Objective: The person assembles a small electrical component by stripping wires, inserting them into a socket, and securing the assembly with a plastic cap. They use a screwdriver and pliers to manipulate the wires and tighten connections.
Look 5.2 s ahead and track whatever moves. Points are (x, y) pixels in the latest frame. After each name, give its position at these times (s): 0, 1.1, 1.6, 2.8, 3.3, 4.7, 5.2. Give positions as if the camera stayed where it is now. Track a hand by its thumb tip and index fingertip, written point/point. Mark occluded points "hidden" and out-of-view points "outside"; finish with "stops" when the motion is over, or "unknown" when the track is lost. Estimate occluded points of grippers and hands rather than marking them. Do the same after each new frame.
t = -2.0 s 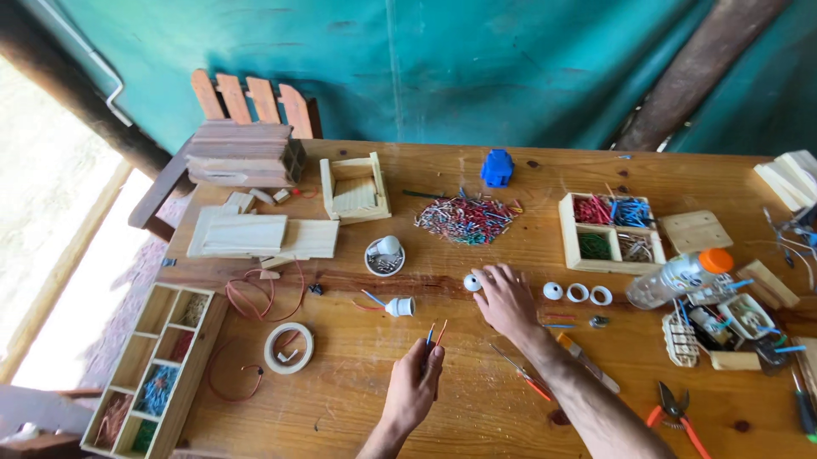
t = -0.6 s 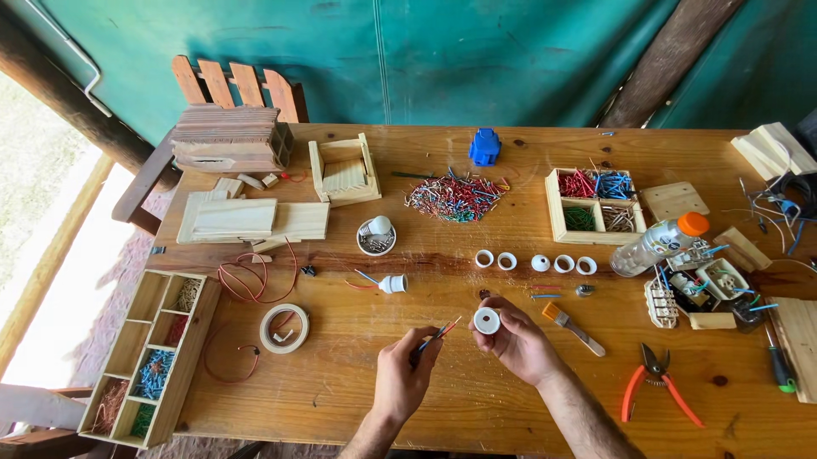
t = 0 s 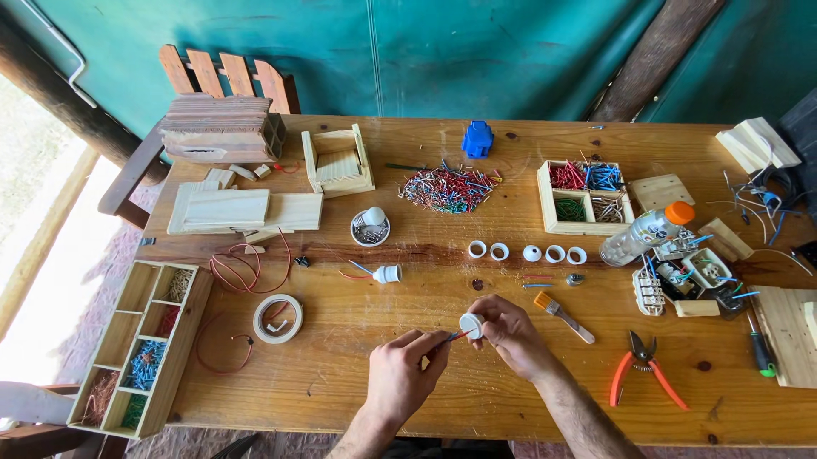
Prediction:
metal socket core with red and blue wires: (437, 346) hidden hidden (443, 353) (424, 345) (438, 362) (438, 370)
white domed socket cap: (471, 325) (460, 340) (463, 344) (456, 351) (452, 350) (453, 365) (451, 372)
left hand: (446, 342)/(450, 336) (448, 353)/(441, 356) (443, 358)/(452, 348) (444, 370)/(450, 349) (444, 359)/(426, 339) (441, 375)/(449, 353) (442, 378)/(453, 361)
right hand: (485, 327)/(470, 314) (474, 331)/(454, 332) (475, 329)/(456, 335) (468, 339)/(450, 341) (457, 362)/(454, 337) (456, 379)/(449, 348) (451, 382)/(450, 351)

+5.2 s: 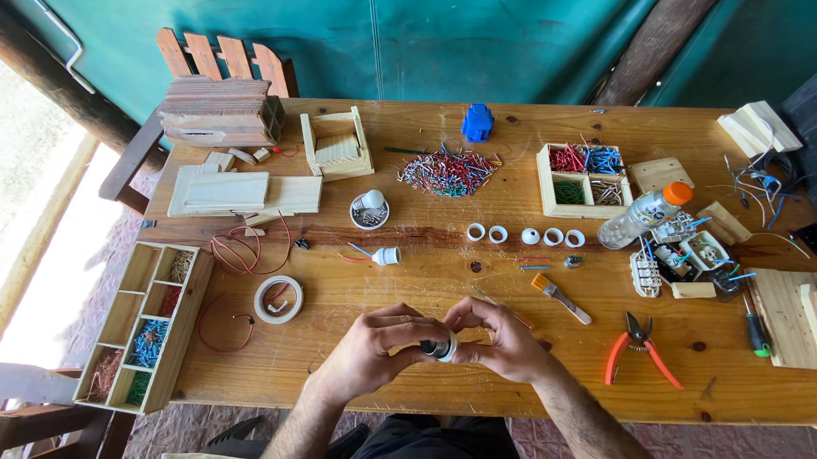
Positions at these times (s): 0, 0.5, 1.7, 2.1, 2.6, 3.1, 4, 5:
metal socket core with red and blue wires: (433, 346) (453, 328) (461, 314) (463, 314) (458, 316) (459, 312) (450, 312) (441, 286)
white domed socket cap: (446, 347) (456, 336) (461, 334) (462, 333) (459, 315) (460, 330) (450, 322) (435, 299)
left hand: (436, 352)/(447, 335) (451, 358)/(457, 319) (459, 350)/(456, 302) (462, 351)/(460, 304) (463, 332)/(460, 305) (460, 343)/(457, 304) (457, 329)/(459, 308) (442, 302)/(436, 297)
right hand: (446, 358)/(446, 328) (464, 343)/(459, 315) (471, 344)/(466, 300) (475, 338)/(471, 303) (467, 325)/(461, 299) (472, 334)/(465, 295) (454, 333)/(455, 312) (494, 250)/(493, 225)

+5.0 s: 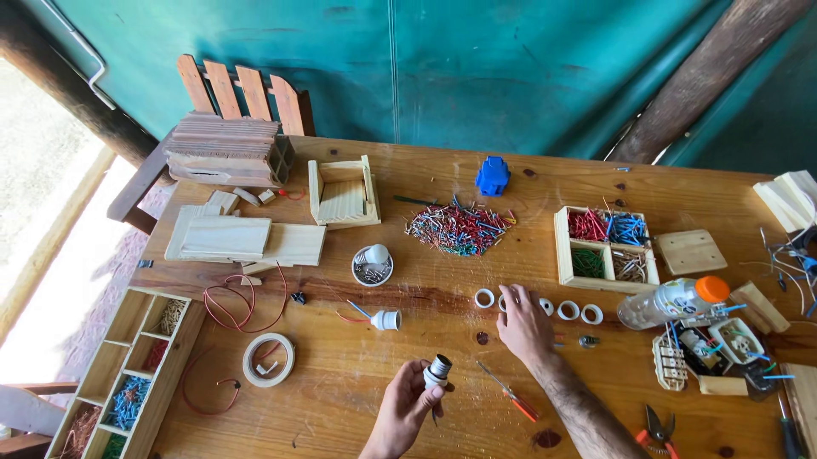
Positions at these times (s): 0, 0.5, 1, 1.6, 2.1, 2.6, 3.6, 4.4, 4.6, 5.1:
metal socket core with red and blue wires: (440, 366) (443, 361) (445, 372) (444, 391) (445, 420) (444, 432) (451, 413) (443, 412) (449, 412) (448, 422)
white domed socket cap: (433, 380) (434, 374) (436, 385) (435, 404) (436, 425) (432, 437) (433, 420) (427, 406) (432, 406) (432, 413)
white threaded socket sleeve: (484, 298) (485, 301) (473, 365) (474, 404) (447, 442) outside (438, 446) (430, 428) (436, 426) (436, 437)
left hand: (441, 387)/(434, 376) (435, 379)/(431, 384) (433, 395)/(428, 397) (431, 417)/(428, 399) (434, 434)/(436, 424) (428, 441)/(443, 452) (439, 438)/(429, 417) (431, 416)/(421, 411) (429, 412)/(419, 414) (422, 417)/(415, 414)
right hand: (502, 314)/(502, 287) (480, 307)/(481, 289) (486, 374)/(475, 344) (484, 409)/(488, 383) (454, 450)/(447, 405) outside/(434, 425) (446, 448)/(438, 412) (425, 450)/(433, 412) (426, 436)/(451, 424) (436, 451)/(444, 414)

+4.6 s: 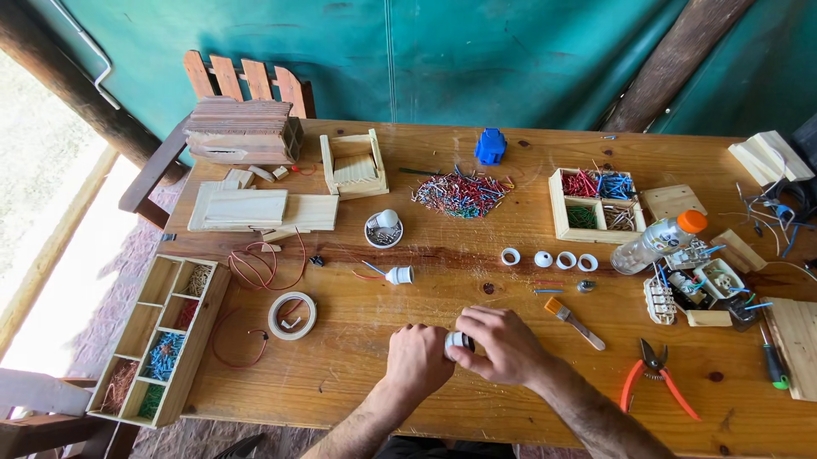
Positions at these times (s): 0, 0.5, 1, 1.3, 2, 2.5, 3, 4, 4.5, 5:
metal socket core with red and blue wires: (465, 342) (465, 350) (466, 352) (466, 351) (465, 350) (465, 349) hidden hidden (457, 301) (451, 291)
white domed socket cap: (448, 344) (448, 350) hidden hidden hidden hidden hidden hidden (450, 311) (443, 300)
white threaded socket sleeve: (457, 342) (457, 350) (458, 352) (458, 341) (463, 346) (457, 348) (459, 354) (455, 321) (453, 306) (447, 295)
white plastic socket ring: (511, 256) (511, 256) (511, 256) (511, 256) (511, 256) (511, 256) (511, 256) (511, 256) (513, 254) (480, 268)
left hand: (445, 349)/(436, 353) (439, 355)/(433, 352) (448, 360)/(436, 350) (439, 345)/(436, 344) (444, 347)/(440, 344) (439, 352)/(435, 346) (441, 342)/(439, 344) (457, 343)/(454, 328) (460, 313)/(456, 304) (447, 298)/(456, 301)
right hand: (448, 351)/(468, 346) (457, 366)/(462, 337) (447, 372)/(464, 339) (449, 347)/(469, 349) (455, 360)/(481, 366) (450, 364)/(466, 338) (457, 339)/(474, 365) (455, 342)/(470, 356) (514, 271)/(498, 249) (478, 279)/(490, 269)

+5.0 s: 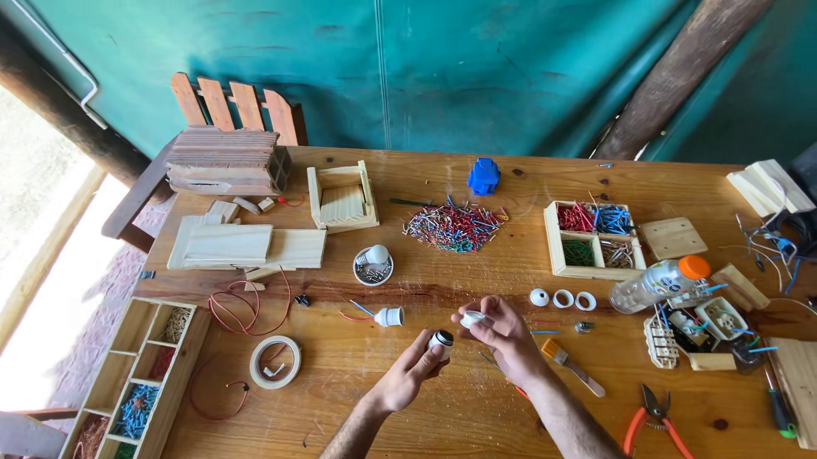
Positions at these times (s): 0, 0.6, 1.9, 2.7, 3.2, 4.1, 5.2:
metal socket core with red and blue wires: (443, 338) (466, 360) hidden hidden hidden hidden hidden
white domed socket cap: (435, 348) (452, 368) (463, 404) (453, 427) (462, 440) (469, 439) (468, 422)
white threaded socket sleeve: (439, 343) (461, 363) (474, 401) (466, 420) (475, 434) (483, 430) (477, 416)
white plastic socket ring: (474, 319) (484, 359) (490, 415) (487, 442) outside (508, 447) (498, 446)
left hand: (440, 347)/(449, 348) (462, 380)/(459, 380) (470, 418)/(466, 420) (456, 405)/(470, 443) (471, 413)/outside (477, 413)/(485, 450) (486, 440)/(466, 407)
right hand: (472, 327)/(484, 316) (495, 364)/(480, 330) (483, 418)/(477, 381) (487, 421)/(480, 407) (507, 450)/(498, 443) (502, 440)/(490, 405) (489, 437)/(484, 406)

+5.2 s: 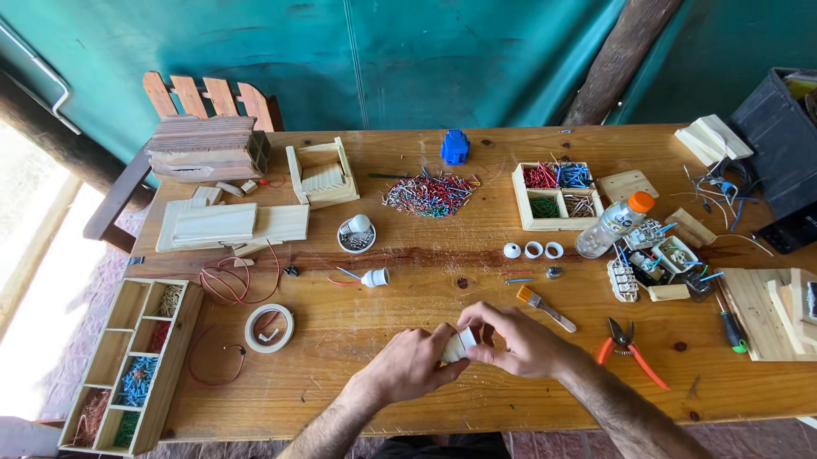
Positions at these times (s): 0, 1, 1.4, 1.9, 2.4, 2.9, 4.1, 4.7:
white domed socket cap: (449, 352) (452, 356) hidden hidden hidden hidden hidden (446, 333)
white threaded socket sleeve: (457, 346) (459, 351) (466, 366) (455, 361) hidden hidden hidden (450, 325)
white plastic socket ring: (467, 339) (468, 347) (465, 352) (462, 358) (457, 359) (451, 361) (460, 366) (456, 315)
left hand: (465, 363)/(447, 340) (472, 364)/(455, 333) (477, 382)/(455, 359) (465, 370)/(449, 350) (455, 335)/(439, 346) (449, 370)/(435, 368) (440, 359)/(432, 362) (449, 348)/(445, 325)
right hand: (465, 351)/(460, 330) (457, 325)/(458, 335) (471, 351)/(486, 354) (457, 359)/(468, 345) (457, 331)/(465, 343) (444, 363)/(463, 355) (450, 354)/(468, 360) (451, 332)/(456, 309)

